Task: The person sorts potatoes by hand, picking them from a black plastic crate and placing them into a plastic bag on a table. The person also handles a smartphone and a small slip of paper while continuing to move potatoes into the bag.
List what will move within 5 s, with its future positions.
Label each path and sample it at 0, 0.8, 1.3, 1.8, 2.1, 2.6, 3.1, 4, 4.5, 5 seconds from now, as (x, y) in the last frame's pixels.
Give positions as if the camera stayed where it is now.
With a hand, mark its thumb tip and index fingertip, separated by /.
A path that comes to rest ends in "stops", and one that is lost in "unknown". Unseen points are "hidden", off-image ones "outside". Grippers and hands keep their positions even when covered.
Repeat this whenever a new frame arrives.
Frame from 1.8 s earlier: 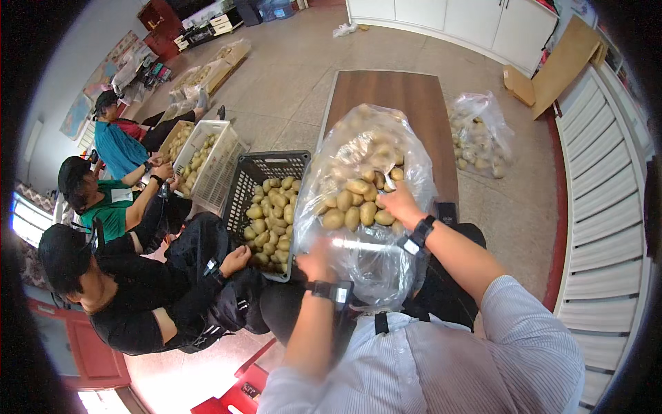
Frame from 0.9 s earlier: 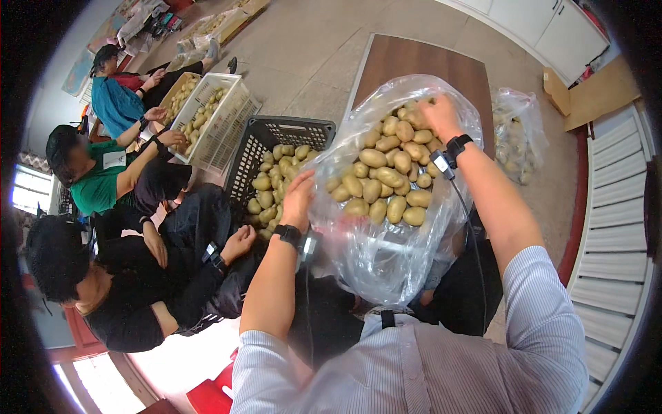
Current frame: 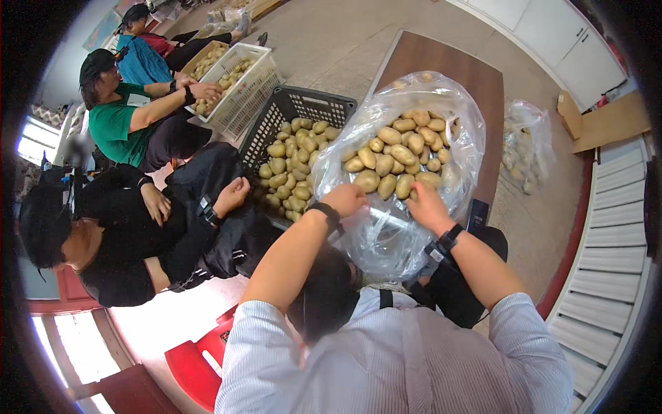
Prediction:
yellow potato: (416, 194) (417, 191) (394, 183) (354, 169) (306, 164) (292, 171) hidden hidden hidden hidden
yellow potato: (428, 180) (428, 180) (428, 180) (428, 180) (428, 180) (428, 180) (424, 196) (335, 172) (322, 163) hidden
yellow potato: hidden hidden hidden hidden hidden hidden hidden hidden (431, 187) (404, 186)
left hand: (365, 199)/(362, 197) (362, 170)/(364, 173) (375, 178)/(376, 181) (349, 157)/(357, 160) (299, 154)/(306, 156) (284, 168)/(287, 165) (306, 164)/(308, 160) (331, 158)/(335, 158) (312, 159)/(313, 161) (281, 171)/(279, 173)
right hand: (409, 197)/(413, 183) (421, 198)/(418, 189) (392, 192)/(397, 173) (401, 199)/(407, 187) (425, 206)/(428, 195) (426, 204)/(427, 195) (420, 198)/(426, 185) (424, 186)/(422, 172) (435, 190)/(431, 179) (407, 193)/(412, 178)

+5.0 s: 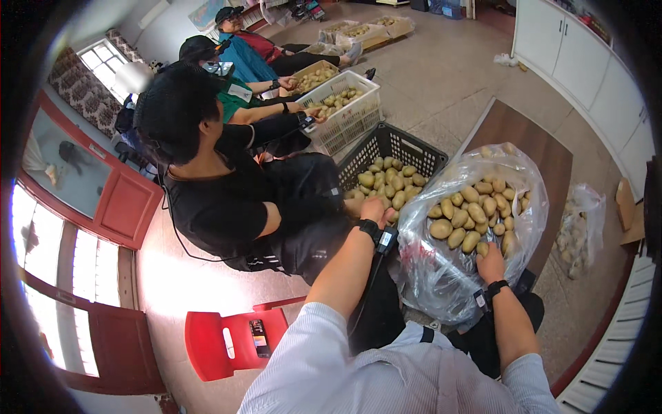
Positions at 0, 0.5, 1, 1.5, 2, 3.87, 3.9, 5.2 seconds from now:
yellow potato: (482, 248) (488, 249) (457, 233) (430, 204) (406, 205) hidden hidden hidden
left hand: (389, 202)/(385, 203) (419, 198)/(420, 199) (458, 215)/(460, 223) (426, 195)/(431, 197) (403, 192)/(407, 195) (462, 215)/(465, 223) (459, 213)/(463, 221) (408, 199)/(408, 204)
right hand: (482, 255)/(490, 243) (488, 254)/(497, 243) (459, 228)/(457, 228) (498, 245)/(505, 237) (514, 252)/(519, 247) (471, 224)/(469, 225) (474, 224)/(472, 224) (527, 233)/(535, 222)

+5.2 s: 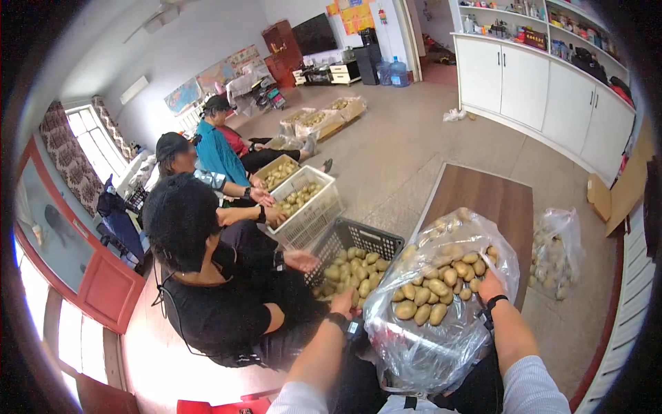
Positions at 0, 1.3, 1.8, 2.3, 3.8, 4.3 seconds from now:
yellow potato: hidden (464, 291) (469, 292) (469, 297) (396, 298) (356, 289)
left hand: (353, 285)/(354, 289) (357, 296)/(354, 290) (355, 302)/(345, 300) (345, 287)/(344, 284) (391, 288)/(396, 287) (360, 288)/(358, 288)
right hand: (482, 279)/(488, 265) (463, 301)/(471, 285) (468, 307)/(477, 290) (458, 311)/(457, 303) (456, 307)/(460, 296) (468, 313)/(471, 303)

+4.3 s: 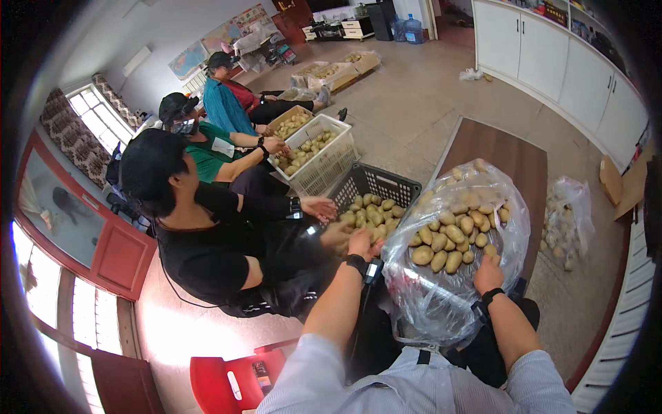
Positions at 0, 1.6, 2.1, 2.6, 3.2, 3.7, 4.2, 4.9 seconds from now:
yellow potato: (489, 252) (443, 269) (413, 258) hidden hidden hidden hidden hidden
left hand: (378, 233)/(376, 235) (393, 229)/(395, 230) (416, 244)/(419, 249) (388, 240)/(384, 235) (377, 229)/(373, 226) (374, 231)/(372, 226) (374, 233)/(373, 227) (378, 229)/(378, 225)
right hand: (484, 267)/(487, 257) (442, 265)/(444, 275) (418, 252)/(418, 260) (433, 260)/(427, 251) (428, 266)/(425, 256) (448, 271)/(447, 257) (451, 273)/(450, 256) (455, 275)/(449, 258)

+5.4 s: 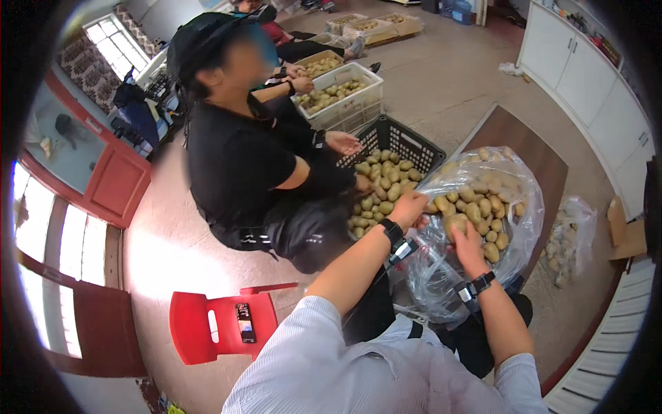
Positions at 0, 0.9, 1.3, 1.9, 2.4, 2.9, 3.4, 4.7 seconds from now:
yellow potato: (455, 225) (393, 186) (397, 189) hidden hidden hidden hidden hidden
yellow potato: hidden (481, 237) (481, 237) (481, 237) (461, 250) (468, 227) (467, 211) hidden
yellow potato: hidden hidden hidden hidden (496, 256) (496, 256) (496, 256) (472, 253)
left hand: (427, 193)/(427, 195) (387, 169)/(395, 180) (389, 176)/(395, 181) (382, 184)/(380, 189) (395, 185)/(396, 186) (440, 205)/(435, 209) (443, 217)/(442, 220) (386, 197)/(374, 196)
right hand: (455, 224)/(459, 217) (472, 247)/(481, 236) (480, 257)/(491, 242) (468, 253)/(469, 237) (460, 257)/(465, 241) (448, 238)/(458, 231) (445, 240)/(453, 227) (456, 257)/(466, 247)

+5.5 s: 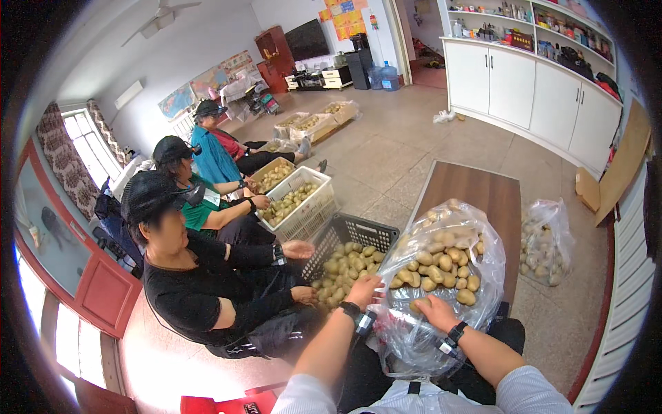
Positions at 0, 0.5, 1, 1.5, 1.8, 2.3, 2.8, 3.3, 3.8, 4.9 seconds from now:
yellow potato: (416, 305) (401, 292) (387, 278) (356, 278) hidden hidden hidden hidden hidden hidden
yellow potato: (467, 297) (467, 297) (456, 300) (446, 302) (440, 303) (421, 303) (393, 291) (364, 279) (350, 283) hidden
yellow potato: hidden hidden hidden hidden hidden (446, 278) (446, 278) (446, 278) (438, 289) (435, 292)
left hand: (379, 274)/(380, 276) (405, 286)/(406, 286) (373, 267)/(376, 270) (362, 279)/(357, 279) (353, 283)/(352, 281) (365, 272)/(366, 274) (392, 279)/(395, 284) (358, 271)/(362, 273) (344, 275)/(349, 276) (403, 288)/(404, 294)
right hand: (417, 301)/(426, 300) (405, 295)/(405, 289) (453, 294)/(456, 285) (459, 308)/(459, 294) (444, 308)/(445, 292) (423, 302)/(423, 307) (404, 283)/(405, 285) (426, 291)/(419, 280) (433, 304)/(428, 296) (396, 300)/(403, 297)

